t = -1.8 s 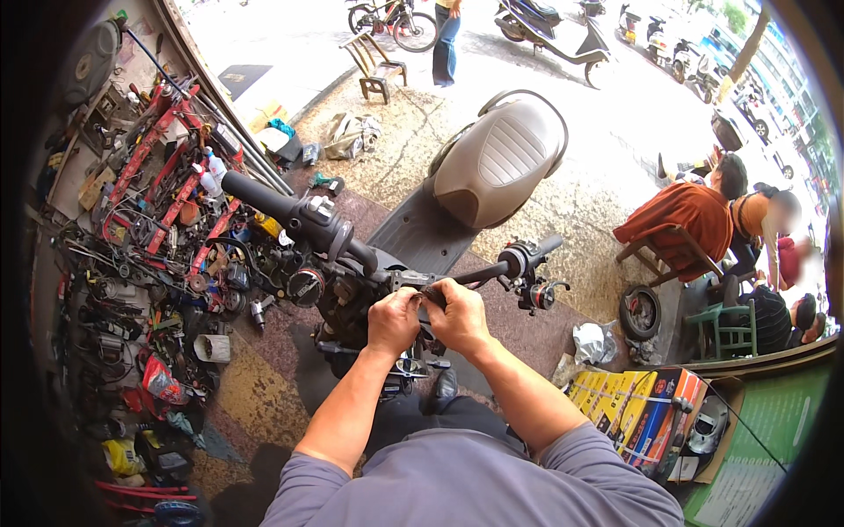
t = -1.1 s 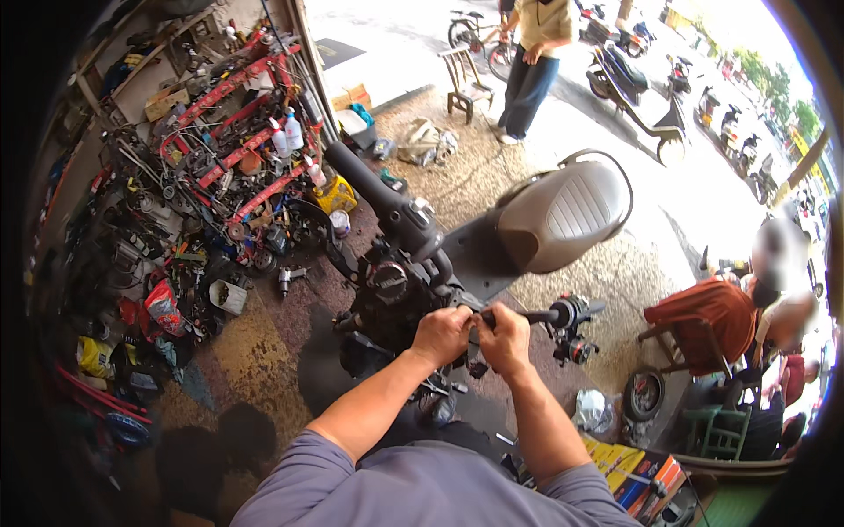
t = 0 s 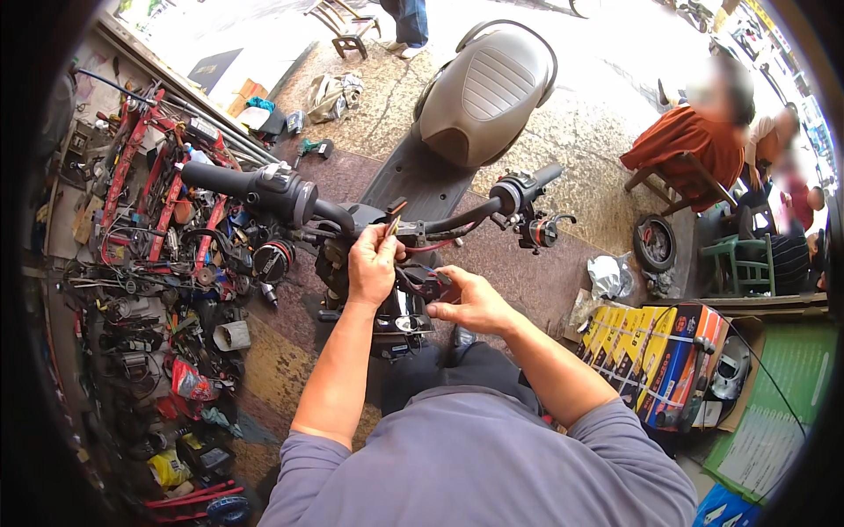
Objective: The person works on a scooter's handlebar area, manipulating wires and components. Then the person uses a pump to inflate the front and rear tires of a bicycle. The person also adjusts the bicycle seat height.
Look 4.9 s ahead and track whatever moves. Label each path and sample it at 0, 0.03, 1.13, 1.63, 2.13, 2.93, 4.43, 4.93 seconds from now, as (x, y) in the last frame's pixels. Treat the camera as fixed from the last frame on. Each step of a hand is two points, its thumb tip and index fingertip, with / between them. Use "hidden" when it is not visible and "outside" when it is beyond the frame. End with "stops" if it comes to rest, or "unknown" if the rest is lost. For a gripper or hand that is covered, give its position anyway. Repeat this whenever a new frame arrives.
wiring harness with black connectors: (406, 263) (407, 264) (389, 276) (386, 275) (416, 283) (423, 242) (412, 256) (399, 321)
left hand: (394, 236)/(398, 232) (391, 234)/(397, 232) (373, 246)/(378, 247) (368, 245)/(374, 248) (372, 261)/(378, 255) (357, 301)/(355, 289) (375, 336)/(372, 325) (375, 329)/(372, 318)
right hand: (430, 303)/(431, 279) (430, 305)/(430, 284) (427, 245)/(422, 243) (423, 240)/(415, 245) (418, 305)/(411, 281) (412, 235)/(412, 236) (390, 265)/(401, 250) (399, 322)/(391, 299)

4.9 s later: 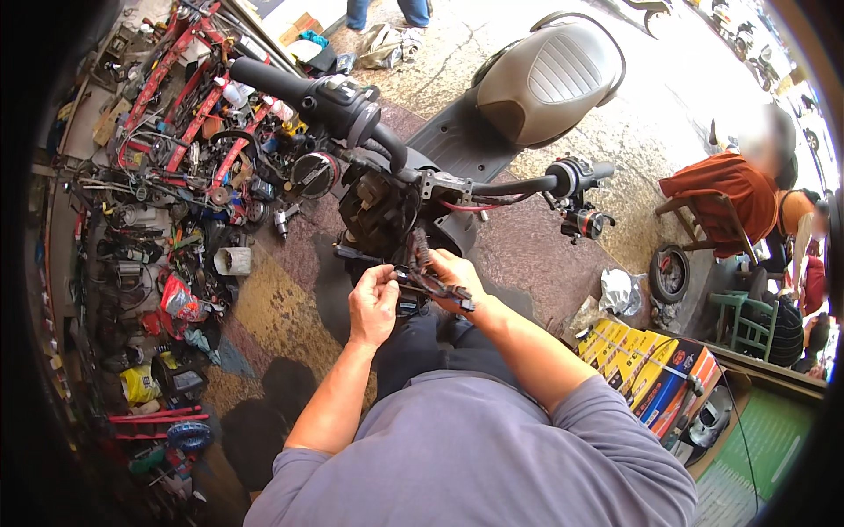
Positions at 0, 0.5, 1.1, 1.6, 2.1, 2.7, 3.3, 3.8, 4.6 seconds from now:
wiring harness with black connectors: (430, 274) (445, 276) (449, 292) (448, 298) (449, 288) stops
left hand: (393, 280)/(392, 268) (431, 284)/(428, 277) (432, 322)/(431, 287) (331, 351)/(330, 338) (305, 360)/(305, 354) (317, 330)/(316, 321) (286, 330)/(286, 322) (274, 328)/(275, 321) (274, 329)/(275, 324)
right hand: (419, 279)/(417, 252) (429, 289)/(424, 254) (475, 271)/(467, 275) (466, 295)/(468, 289) (450, 278)/(471, 256) (442, 287)/(446, 277) (444, 281)/(454, 260) (431, 311)/(449, 303) (413, 330)/(422, 332)

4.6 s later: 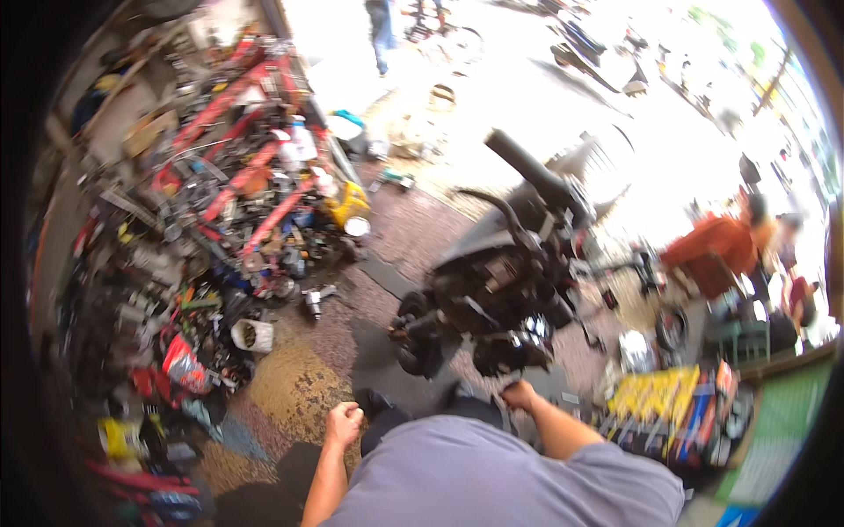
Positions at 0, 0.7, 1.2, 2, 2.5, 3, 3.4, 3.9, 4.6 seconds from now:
left hand: (360, 411)/(356, 406) (287, 371)/(288, 367) (292, 411)/(292, 410) (299, 384)/(299, 388) (261, 343)/(262, 347) (261, 276)/(266, 279) (288, 158)/(293, 162) (311, 122)/(311, 127) (304, 121)/(303, 124)
right hand: (500, 401)/(505, 402) (455, 407)/(458, 408) (425, 358)/(431, 359) (423, 344)/(426, 347) (392, 336)/(397, 338) (379, 300)/(383, 305) (390, 241)/(395, 244) (426, 251)/(430, 259) (413, 209)/(417, 214)

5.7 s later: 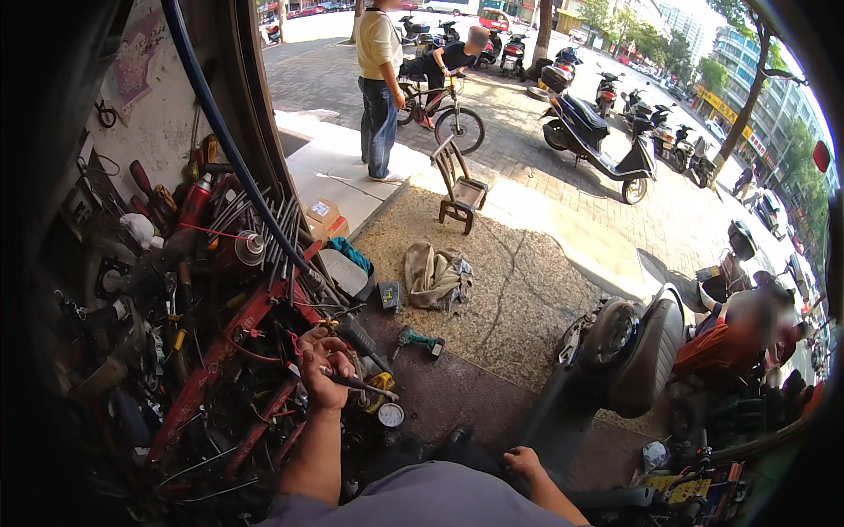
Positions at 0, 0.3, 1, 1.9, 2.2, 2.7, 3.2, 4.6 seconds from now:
blue air hose: (218, 132) (189, 166) (420, 168) (501, 150) (478, 165) (538, 103) (537, 90) (515, 97)
metal air chuck with black handle and red loop: (353, 383) (307, 296) (524, 215) (521, 145) (482, 137) (491, 127) hidden (526, 97)
left hand: (308, 348)/(319, 331) (244, 243)/(226, 217) (494, 166)/(487, 178) (527, 142)/(519, 136) (488, 108)/(464, 103) (469, 90)/(462, 87) (491, 86)/(487, 85) (535, 92)/(533, 90)
right hand: (504, 454)/(507, 455) (510, 427)/(512, 427) (538, 298)/(533, 297) (562, 124)/(561, 127) (561, 122)/(559, 126) (571, 99)/(570, 105) (565, 75)/(565, 79) (539, 86)/(543, 87)

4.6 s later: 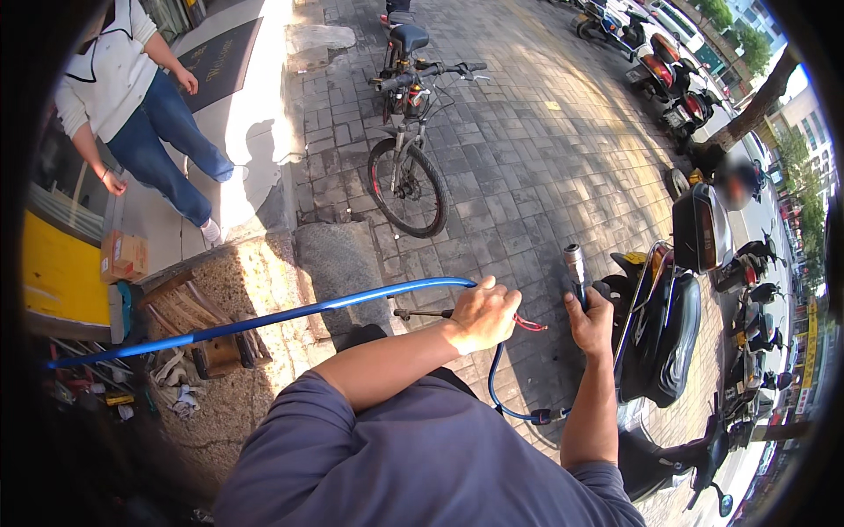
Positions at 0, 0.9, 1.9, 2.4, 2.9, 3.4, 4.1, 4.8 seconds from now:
blue air hose: (369, 295) (439, 284) (412, 232) (381, 230) (430, 204) (470, 193) (380, 173) (378, 259)
metal air chuck with black handle and red loop: (433, 314) (541, 285) hidden hidden hidden hidden hidden (468, 179)
left hand: (508, 312)/(508, 305) (608, 295)/(603, 292) (500, 244)/(494, 241) (475, 228)/(471, 226) (560, 191)/(556, 188) (592, 183)/(588, 180) (541, 172)/(535, 171) (470, 186)/(457, 180)
right hand: (566, 294)/(579, 310) (628, 354)/(621, 365) (616, 323)/(611, 339) (572, 218)/(579, 236) (582, 186)/(590, 197) (609, 183)/(613, 191) (555, 158)/(562, 162) (496, 151)/(504, 157)

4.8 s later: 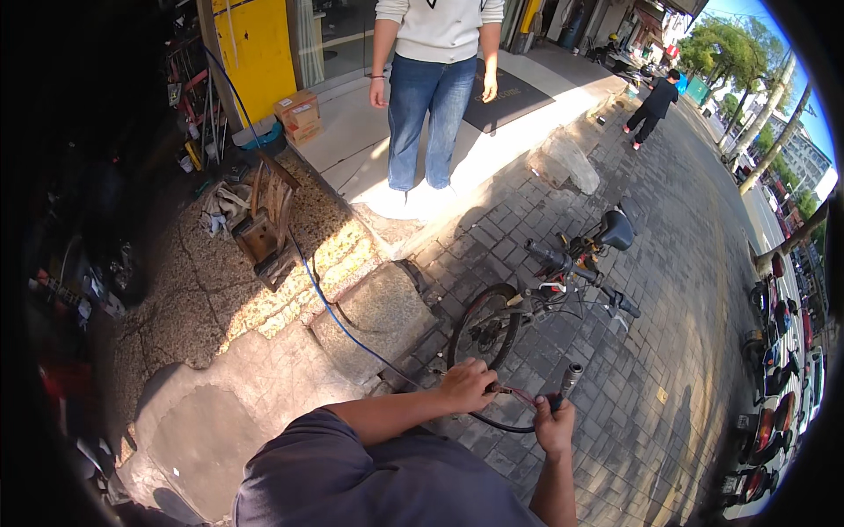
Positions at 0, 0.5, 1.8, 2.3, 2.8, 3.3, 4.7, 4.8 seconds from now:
blue air hose: (363, 347) (360, 356) (420, 373) (420, 334) (418, 323) (405, 336) (433, 349) (430, 348)
metal air chuck with black handle and red loop: (498, 387) (452, 373) (515, 254) (563, 290) (501, 313) (506, 378) (480, 376) (477, 375)
left hand: (492, 393)/(491, 378) (453, 360)/(455, 373) (531, 261)/(539, 261) (580, 324)/(584, 322) (515, 302)/(518, 304) (484, 356)/(481, 359) (454, 340)/(448, 334) (454, 339)/(449, 333)
right hand: (538, 396)/(538, 406) (485, 376)/(484, 382) (480, 364)/(484, 370) (486, 376)/(496, 375) (495, 388)/(495, 384) (501, 409)/(493, 411) (478, 400)/(469, 402) (475, 397)/(467, 400)

